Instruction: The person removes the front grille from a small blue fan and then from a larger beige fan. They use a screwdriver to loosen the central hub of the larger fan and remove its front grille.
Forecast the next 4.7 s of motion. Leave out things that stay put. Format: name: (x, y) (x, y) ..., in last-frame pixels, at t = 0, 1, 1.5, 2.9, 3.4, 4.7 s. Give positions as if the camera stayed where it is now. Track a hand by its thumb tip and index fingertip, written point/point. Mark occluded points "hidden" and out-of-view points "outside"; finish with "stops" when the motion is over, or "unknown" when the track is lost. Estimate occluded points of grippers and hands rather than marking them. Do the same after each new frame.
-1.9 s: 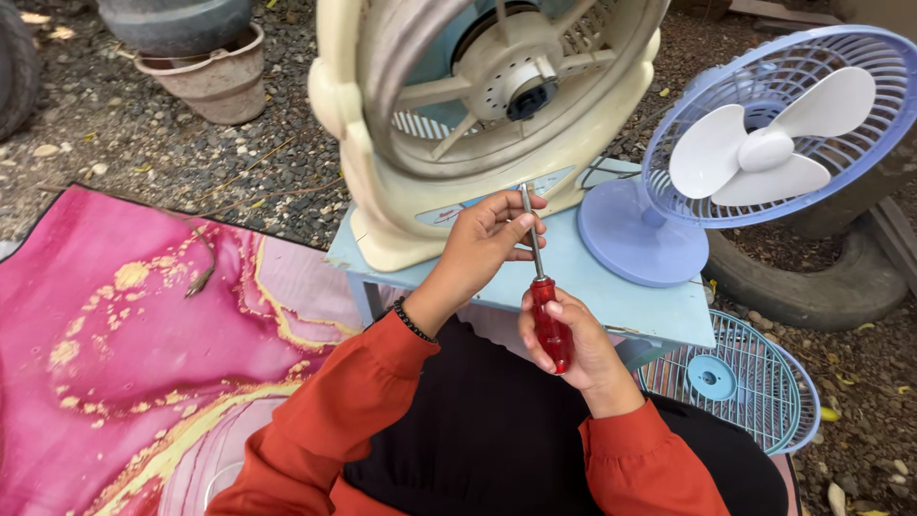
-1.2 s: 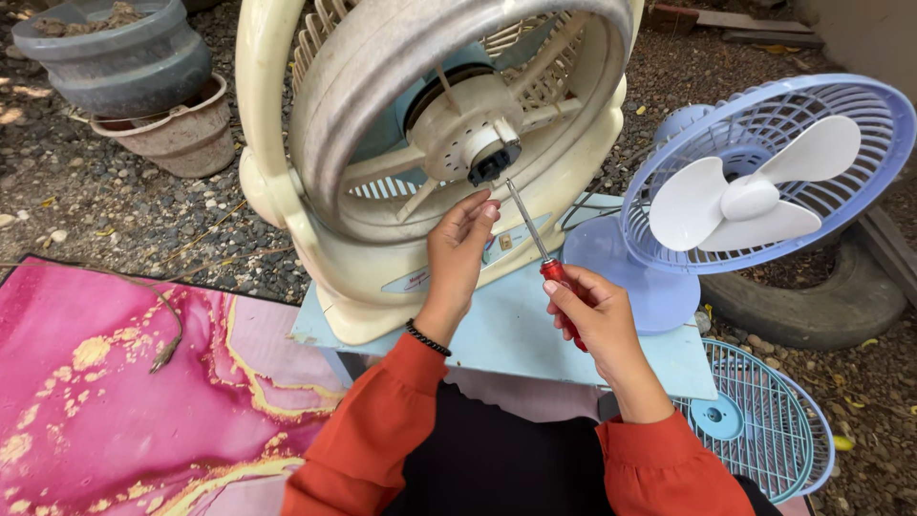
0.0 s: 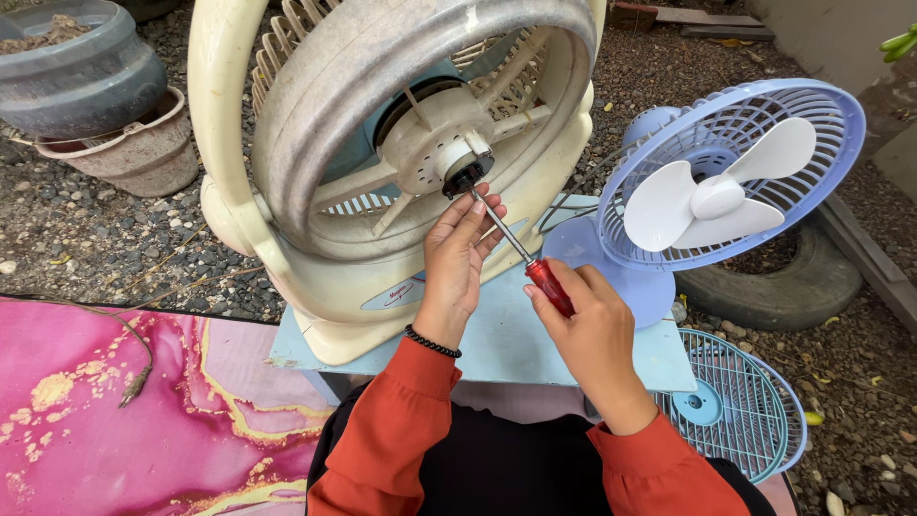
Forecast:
right hand: (530, 290)/(548, 263) (527, 288)/(524, 277) (524, 292)/(526, 267) (551, 294)/(516, 299) (549, 292)/(540, 275) (577, 299)/(538, 301)

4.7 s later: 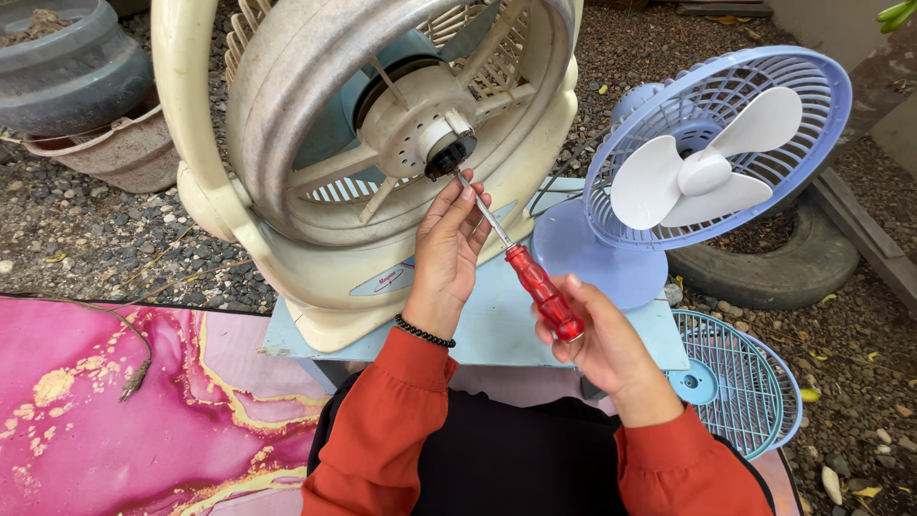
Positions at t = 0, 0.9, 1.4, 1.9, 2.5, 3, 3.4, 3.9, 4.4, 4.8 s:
left hand: (468, 195)/(467, 175) (464, 191)/(464, 168) (449, 182)/(465, 170) (450, 183)/(463, 175) (456, 181)/(468, 172) (463, 190)/(466, 170) (464, 193)/(467, 172) (469, 190)/(470, 169) (455, 182)/(469, 172) (454, 183)/(468, 175)
right hand: (566, 279)/(528, 282) (578, 268)/(528, 289) (539, 292)/(550, 253) (560, 277)/(535, 276) (558, 271)/(515, 284) (538, 278)/(548, 248) (554, 273)/(519, 279) (549, 280)/(545, 260) (546, 291)/(558, 261) (562, 282)/(514, 291)

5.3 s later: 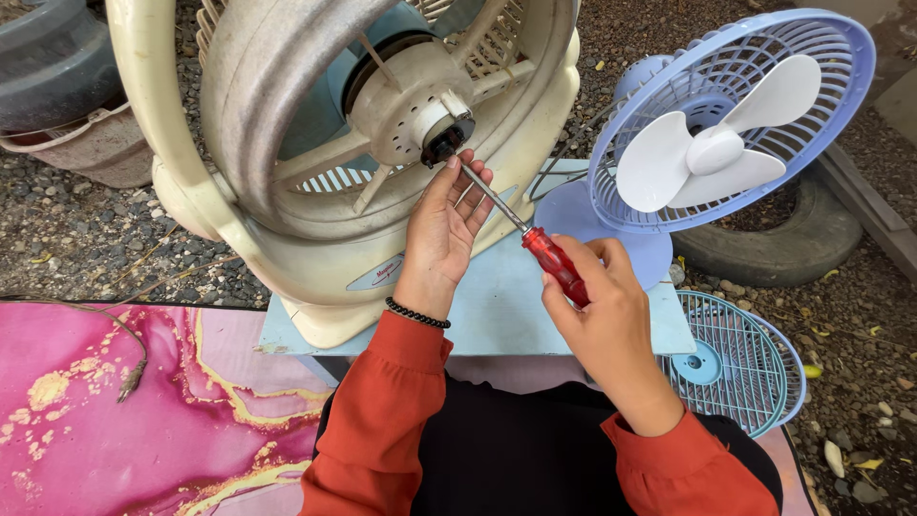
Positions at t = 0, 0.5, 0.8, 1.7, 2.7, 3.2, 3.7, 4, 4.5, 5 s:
red-handled screwdriver: (532, 238) (525, 244) (524, 244) (524, 243) (520, 251) (612, 318) (637, 314) (640, 317) (640, 310) (656, 311)
small metal screw: hidden hidden hidden hidden hidden (505, 264) (561, 302) (563, 307) (557, 298) (594, 285)
left hand: (452, 162)/(467, 157) (449, 162)/(458, 159) (447, 161)/(458, 158) (449, 162)/(460, 160) (449, 168)/(465, 162) (529, 256)/(531, 247) (556, 306)/(559, 298) (560, 313)/(564, 307) (556, 304)/(557, 297) (600, 288)/(600, 281)
right hand: (547, 279)/(555, 241) (565, 259)/(535, 254) (532, 285)/(535, 240) (531, 278)/(531, 229) (512, 279)/(523, 237) (609, 337)/(608, 302) (635, 336)/(625, 308) (637, 332)/(626, 308) (634, 326)/(627, 305) (650, 319)/(640, 303)

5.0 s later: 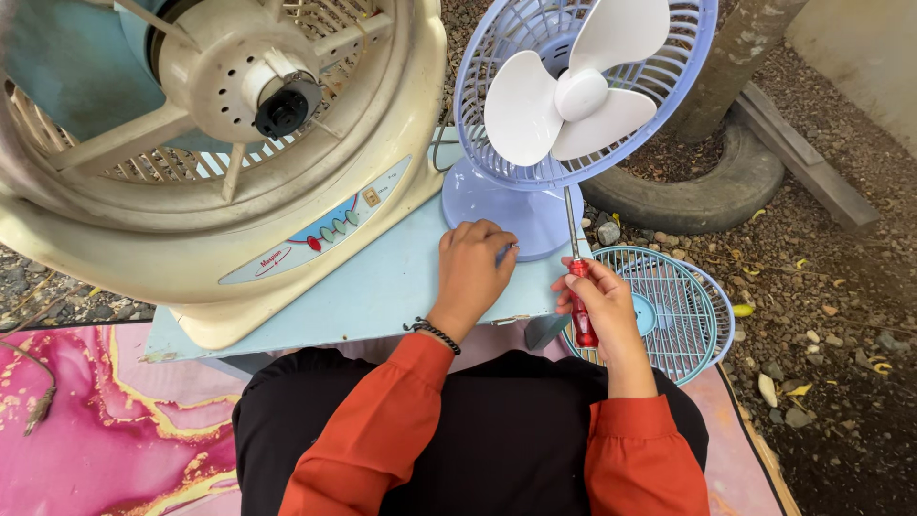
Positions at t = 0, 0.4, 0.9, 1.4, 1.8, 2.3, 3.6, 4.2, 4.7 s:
red-handled screwdriver: (576, 268) (575, 273) (576, 270) (576, 264) (577, 267) (471, 238) (422, 184) (410, 166) (424, 162)
small metal screw: (507, 248) (510, 257) (513, 267) (516, 278) (516, 278) hidden hidden hidden hidden
left hand: (515, 251)/(514, 243) (528, 285)/(529, 275) (516, 281)/(510, 270) (505, 285)/(503, 274) (482, 276)/(496, 269) (370, 231)/(381, 218) (322, 160)/(251, 137) (315, 167)/(253, 138) (318, 190)/(265, 153)
right hand: (570, 277)/(561, 262) (569, 281)/(558, 267) (570, 277)/(560, 262) (571, 270)/(561, 260) (586, 273)/(568, 267) (481, 257)/(469, 226) (436, 193)/(417, 168) (417, 206)/(390, 163) (416, 185)/(442, 171)

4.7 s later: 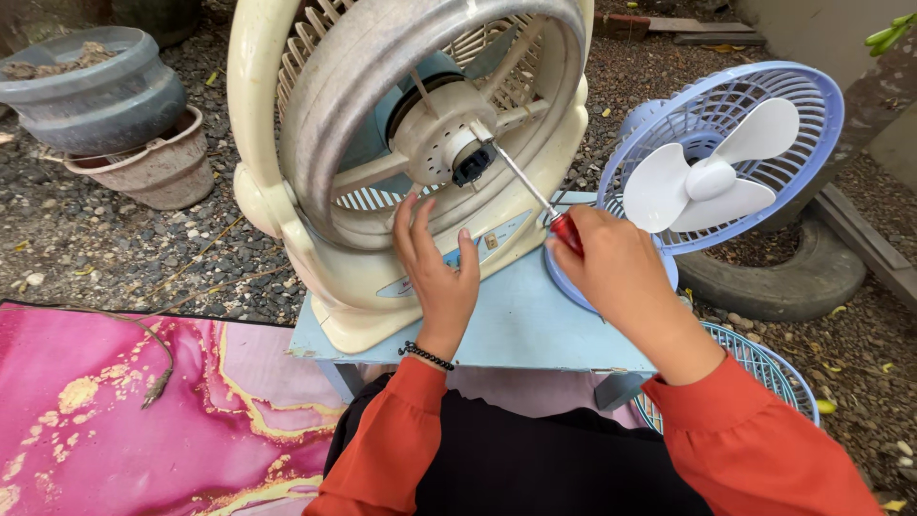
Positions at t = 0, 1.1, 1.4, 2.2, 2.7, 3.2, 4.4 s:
left hand: (462, 234)/(430, 199) (518, 170)/(532, 173) (517, 175)/(530, 171) (515, 175)/(525, 169) (490, 179)/(499, 136) (497, 168)/(500, 139) (529, 187)/(529, 161)
right hand: (551, 241)/(574, 232) (579, 265)/(598, 231) (603, 255)/(582, 247) (595, 263)/(583, 248) (588, 263)/(608, 215) (593, 246)/(601, 219) (606, 254)/(606, 226)

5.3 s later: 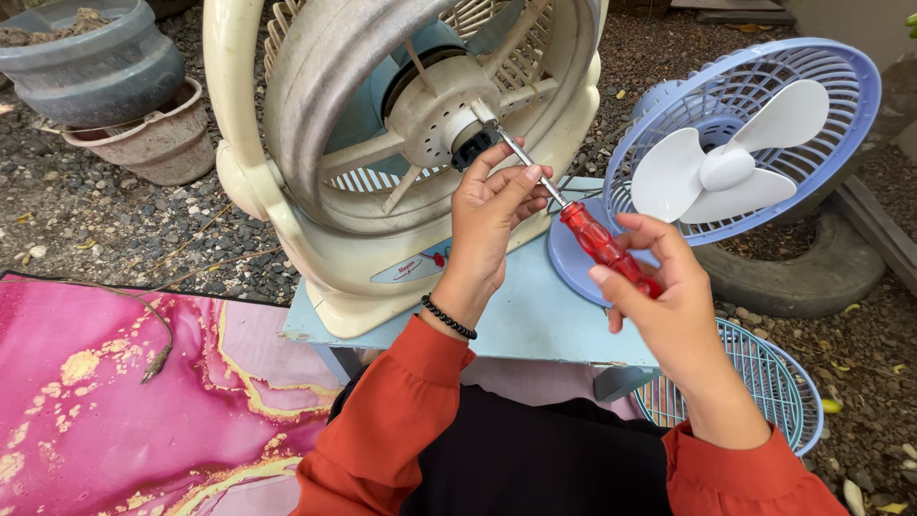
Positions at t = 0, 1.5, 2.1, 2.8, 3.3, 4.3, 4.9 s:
red-handled screwdriver: (572, 214) (577, 210) (577, 207) (577, 210) (573, 218) (680, 334) (709, 379)
left hand: (531, 171)/(522, 143) (494, 171)/(493, 143) (490, 143)/(502, 121) (491, 145)/(505, 122) (493, 139)/(504, 125) (557, 251)/(565, 238) (605, 330)/(611, 319)
right hand: (602, 274)/(615, 228) (607, 265)/(623, 215) (601, 257)/(613, 214) (596, 257)/(605, 210) (582, 258)/(597, 214) (685, 362)/(694, 331) (699, 392)/(709, 380)

